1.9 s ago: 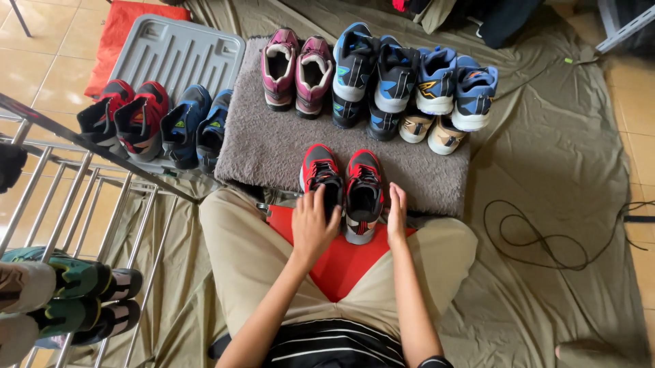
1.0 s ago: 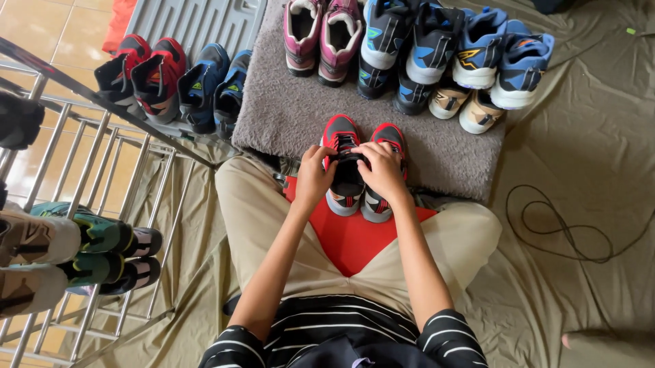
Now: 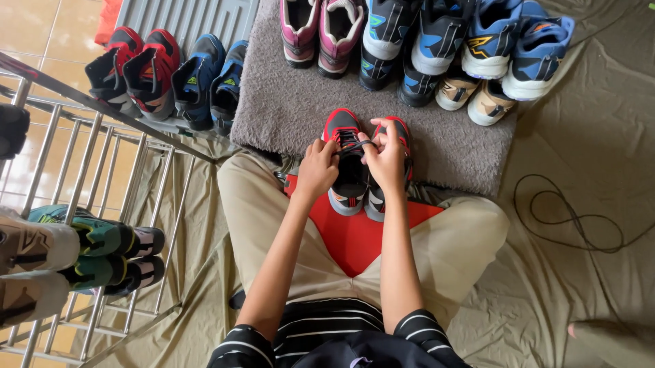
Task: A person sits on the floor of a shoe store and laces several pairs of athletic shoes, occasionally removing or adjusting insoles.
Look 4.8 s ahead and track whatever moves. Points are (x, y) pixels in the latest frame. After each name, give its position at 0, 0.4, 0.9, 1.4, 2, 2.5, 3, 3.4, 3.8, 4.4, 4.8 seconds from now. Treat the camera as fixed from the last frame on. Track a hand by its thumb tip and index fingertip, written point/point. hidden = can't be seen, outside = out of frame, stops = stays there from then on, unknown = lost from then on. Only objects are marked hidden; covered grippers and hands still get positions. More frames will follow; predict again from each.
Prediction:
left hand: (339, 158)/(337, 152) (337, 161)/(332, 150) (338, 153)/(334, 155) (337, 150)/(339, 148) (342, 154)/(338, 151) (334, 177)/(319, 182) (277, 155)/(271, 147) (269, 146)/(255, 115) (340, 157)/(342, 148) (339, 152)/(333, 151) (321, 144)/(318, 139)
right hand: (361, 136)/(372, 123) (410, 134)/(417, 120) (356, 159)/(354, 144) (356, 159)/(357, 149) (356, 158)/(357, 148) (357, 154)/(357, 146) (356, 154)/(356, 146) (355, 154)/(357, 133) (357, 154)/(357, 134) (366, 146)/(371, 132) (382, 133)/(380, 133)

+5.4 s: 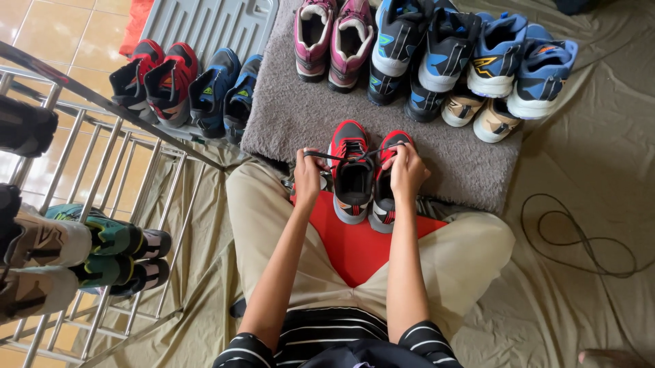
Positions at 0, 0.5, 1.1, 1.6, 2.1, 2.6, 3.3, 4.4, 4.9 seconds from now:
red and grey sneaker with black laces: (351, 171) (350, 168) (350, 168) (349, 169) (349, 169) (347, 163) (319, 183) (364, 130) (353, 145)
left hand: (310, 151)/(317, 151) (319, 152)/(318, 150) (293, 154)/(295, 147) (271, 156)/(277, 147) (290, 158)/(258, 153) (338, 167)/(321, 154) (296, 144)/(285, 156) (369, 172)/(340, 117) (354, 161)/(318, 125)
right hand: (397, 144)/(386, 150) (372, 156)/(375, 141) (394, 156)/(394, 142) (400, 147)/(399, 147) (404, 147)/(412, 136) (365, 162)/(367, 152) (348, 164)/(331, 161) (388, 126)/(389, 116) (375, 129)/(386, 159)

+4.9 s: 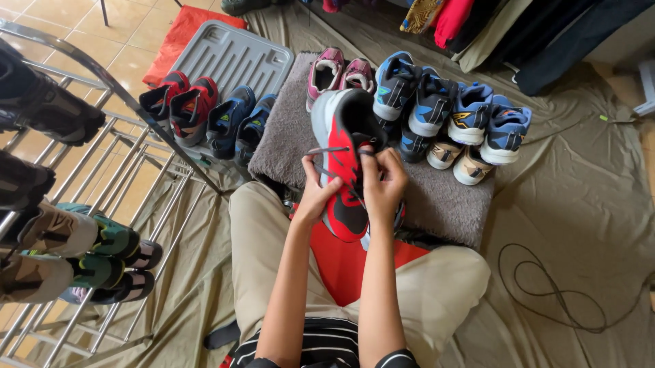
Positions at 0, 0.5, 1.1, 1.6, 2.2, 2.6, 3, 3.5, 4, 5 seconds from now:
red and grey sneaker with black laces: (346, 162) (336, 159) (331, 157) (319, 155) (330, 162) (324, 160) (331, 156) (362, 161) (352, 172) (352, 172)
left hand: (345, 176)/(319, 149) (340, 172)/(303, 145) (348, 181)/(288, 131) (323, 168)/(294, 145) (341, 177)/(309, 143) (327, 173)/(301, 146) (331, 174)/(304, 143) (343, 169)/(332, 140) (349, 163)/(348, 153) (339, 158)/(338, 155)
right hand: (364, 150)/(370, 174) (395, 153)/(390, 144) (359, 155)/(360, 157) (392, 156)/(393, 164) (346, 157)/(352, 157) (418, 155)/(411, 156) (378, 156)/(367, 158) (353, 156)/(386, 139) (340, 185)/(363, 139) (336, 186)/(360, 145)

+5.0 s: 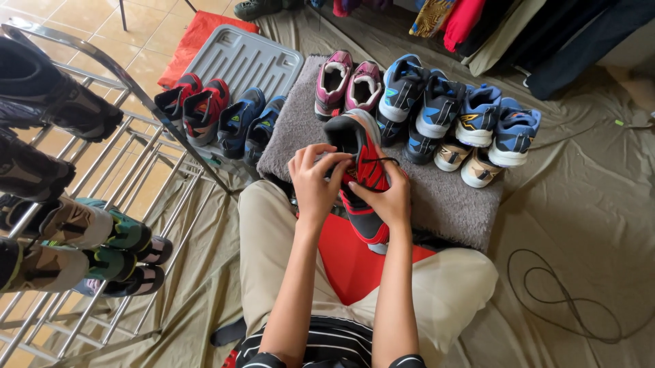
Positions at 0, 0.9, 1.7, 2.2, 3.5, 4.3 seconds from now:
red and grey sneaker with black laces: (363, 174) (366, 173) (376, 164) (365, 192) (341, 160) (333, 156)
left hand: (351, 160)/(350, 156) (352, 159)/(346, 159) (352, 187)/(341, 178) (321, 158)/(320, 164) (346, 153)/(310, 151) (360, 153)/(316, 154)
right hand: (347, 187)/(371, 147) (352, 186)/(378, 147) (363, 168)/(399, 139) (356, 204)/(373, 161) (353, 170)/(364, 165) (361, 167)/(371, 180)

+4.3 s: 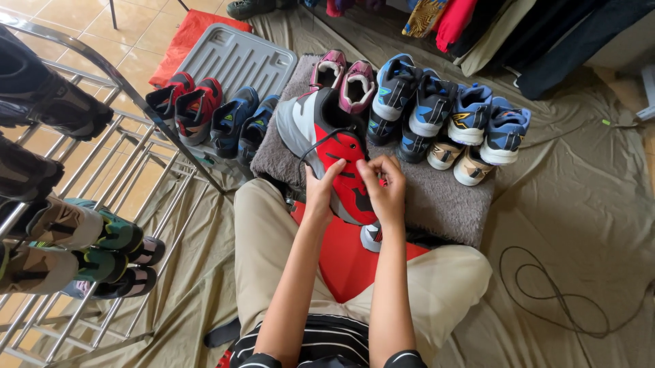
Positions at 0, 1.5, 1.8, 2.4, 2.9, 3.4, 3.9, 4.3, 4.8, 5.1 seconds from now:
red and grey sneaker with black laces: (330, 153) (307, 154) (312, 153) (308, 155) (315, 157) (301, 157) (311, 155) (297, 160) (309, 155) (309, 157)
left hand: (356, 150)/(312, 152) (326, 147)/(297, 165) (345, 160)/(314, 157) (332, 156)/(299, 153) (350, 163)/(303, 152) (320, 151)/(289, 157) (342, 162)/(302, 154) (321, 156)/(278, 165) (299, 152)/(290, 148) (314, 160)/(288, 150)
right hand: (357, 164)/(366, 177) (390, 161)/(384, 181) (350, 169)/(357, 174) (398, 168)/(399, 182) (352, 170)/(359, 182) (406, 185)/(414, 200) (356, 172)/(360, 168) (372, 179)/(371, 186) (353, 187)/(364, 157) (351, 185)/(355, 178)

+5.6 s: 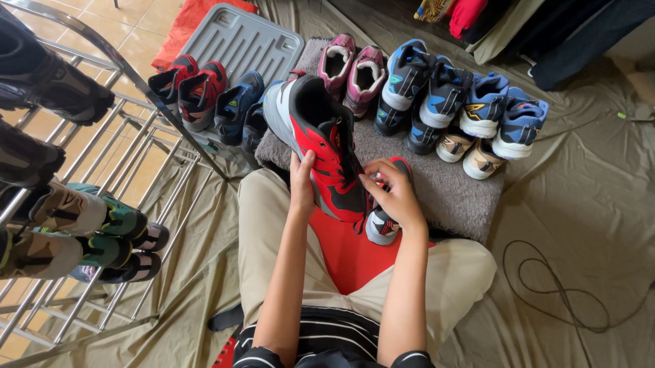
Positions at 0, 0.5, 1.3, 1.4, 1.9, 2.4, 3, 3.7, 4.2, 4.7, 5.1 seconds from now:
red and grey sneaker with black laces: (319, 146) (336, 166) (352, 170) (361, 169) (378, 166) (392, 155) (383, 154) (392, 155) stops
left hand: (317, 151)/(301, 134) (337, 172)/(326, 149) (322, 154)/(333, 154) (345, 156)/(346, 153) (357, 156)/(362, 142) (368, 164)/(362, 160) (361, 159)/(344, 171) (356, 167)/(352, 178) (334, 157)/(336, 172) (371, 163)/(363, 169) (312, 141)/(321, 154)
right hand: (359, 180)/(361, 174) (385, 164)/(386, 164) (381, 145)/(367, 152) (392, 143)/(365, 147) (408, 164)/(386, 156) (382, 134)/(420, 147) (370, 136)/(407, 146) (386, 145)/(424, 159) (387, 139)/(424, 149) (374, 147)/(421, 151) (382, 149)/(426, 154)

